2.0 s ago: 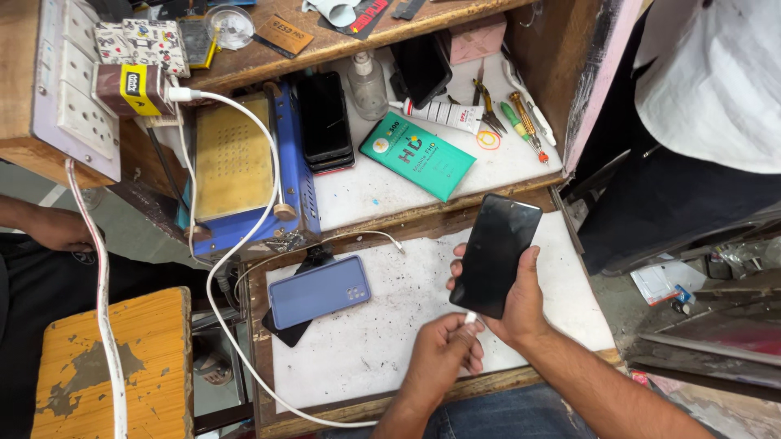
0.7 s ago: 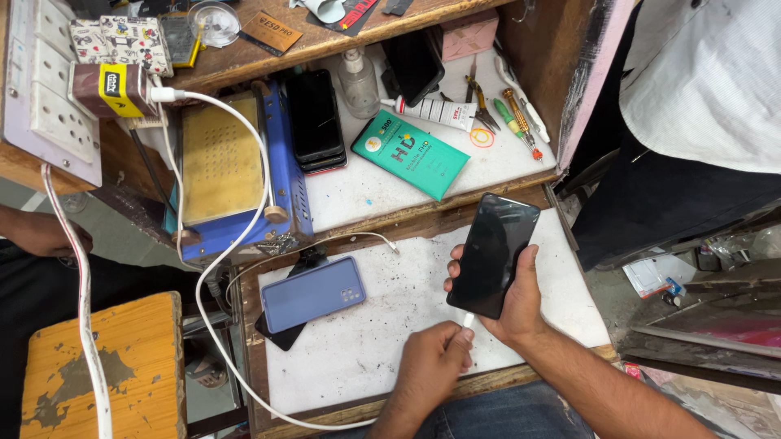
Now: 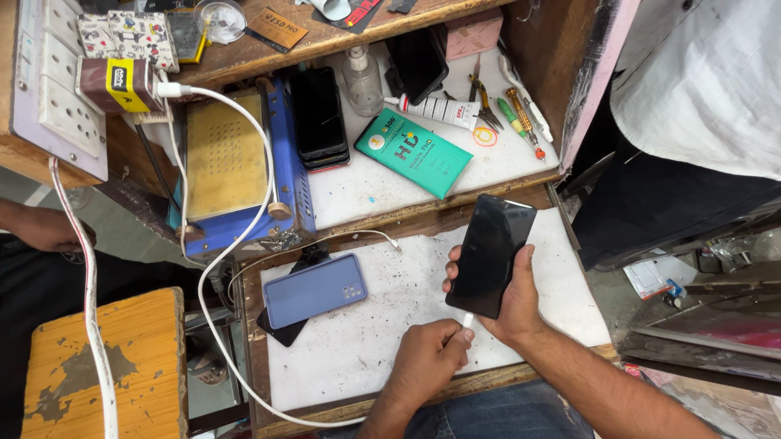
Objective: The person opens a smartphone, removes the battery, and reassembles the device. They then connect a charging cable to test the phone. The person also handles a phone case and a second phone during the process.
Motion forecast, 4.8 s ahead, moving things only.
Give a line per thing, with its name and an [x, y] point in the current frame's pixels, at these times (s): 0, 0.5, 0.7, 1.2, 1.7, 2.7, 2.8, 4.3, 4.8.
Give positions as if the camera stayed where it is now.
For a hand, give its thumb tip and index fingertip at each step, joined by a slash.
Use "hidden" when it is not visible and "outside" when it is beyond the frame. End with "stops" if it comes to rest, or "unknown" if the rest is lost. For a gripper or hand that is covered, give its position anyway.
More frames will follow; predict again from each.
black smartphone: [491, 256] [490, 257] [490, 258] [490, 264] [461, 271] [228, 130] [229, 132] [225, 143] [225, 143]
white charging cable: [201, 283] [201, 285] [200, 287] [201, 284] [199, 288] [184, 219] [186, 220] [204, 266] [204, 266]
black screen panel with copper back: [289, 312] [289, 312] [289, 312] [289, 312] [289, 312] [289, 312] [289, 312] [311, 288] [434, 299]
left hand: [467, 332]/[465, 348] [465, 331]/[463, 350] [463, 328]/[461, 347] [449, 320]/[443, 310] [473, 319]/[444, 264] [259, 152]/[229, 125] [259, 152]/[230, 128] [318, 305]/[291, 270] [407, 325]/[412, 310]
right hand: [537, 242]/[468, 243] [534, 244]/[464, 246] [533, 246]/[459, 246] [502, 257]/[461, 235] [487, 264]/[441, 250] [481, 255]/[447, 235] [483, 255]/[449, 236] [456, 272]/[437, 271] [450, 282]/[429, 287]

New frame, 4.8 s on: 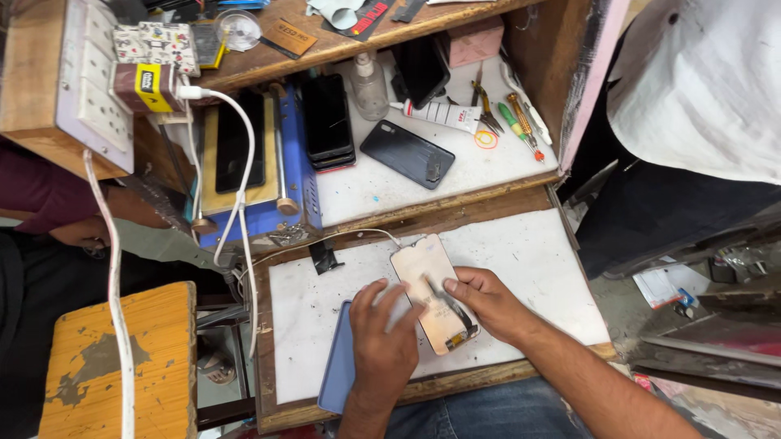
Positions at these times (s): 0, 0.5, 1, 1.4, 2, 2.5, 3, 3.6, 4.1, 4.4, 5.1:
blue phone case: [340, 359] [316, 334] stops
black screen panel with copper back: [433, 293] [435, 284] [422, 295] [428, 295] [428, 292] [425, 293] [423, 291] [425, 296] [185, 257] hidden hidden
left hand: [407, 318]/[412, 303] [360, 315]/[346, 288] [422, 280]/[417, 269] [415, 263]/[414, 270] [410, 268]/[413, 261] [404, 262]/[398, 259] [392, 273]/[387, 268] [392, 292]/[388, 294] [160, 293]/[161, 268] outside outside
right hand: [451, 279]/[431, 284] [454, 281]/[436, 286] [439, 301]/[432, 298] [440, 301]/[438, 302] [438, 300]/[442, 298] [438, 298]/[442, 301] [443, 293]/[443, 298] [446, 290]/[441, 299] [449, 287]/[416, 277] [435, 319]/[404, 317] [422, 333]/[404, 329]

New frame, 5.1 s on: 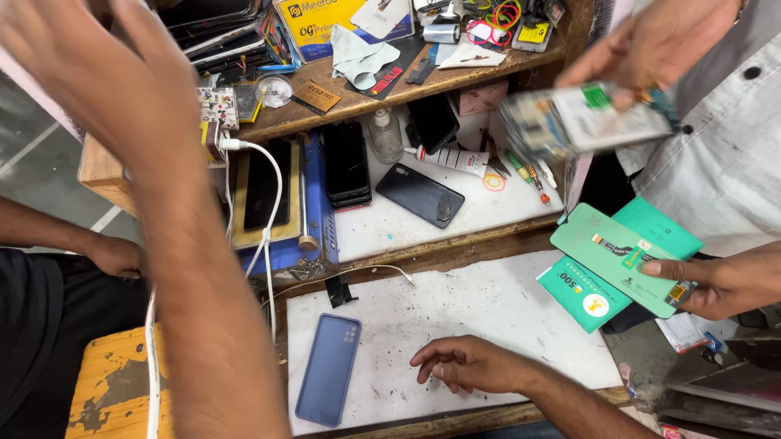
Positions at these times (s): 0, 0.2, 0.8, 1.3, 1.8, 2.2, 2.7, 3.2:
opened phone with exposed battery and orange flex cable: hidden hidden hidden hidden hidden hidden [544, 222] [445, 321]
left hand: [147, 38]/[128, 13] [316, 156]/[308, 144] [291, 196]/[274, 173] [291, 194]/[275, 172] [292, 190]/[277, 172] [292, 190]/[277, 173] [301, 189]/[274, 171] [427, 330]/[427, 311]
right hand: [432, 370]/[415, 366] [431, 371]/[415, 365] [431, 375]/[414, 369] [433, 372]/[415, 362] [494, 323]/[480, 296] [551, 282]/[550, 243] [557, 240]/[545, 229] [465, 329]/[453, 314]

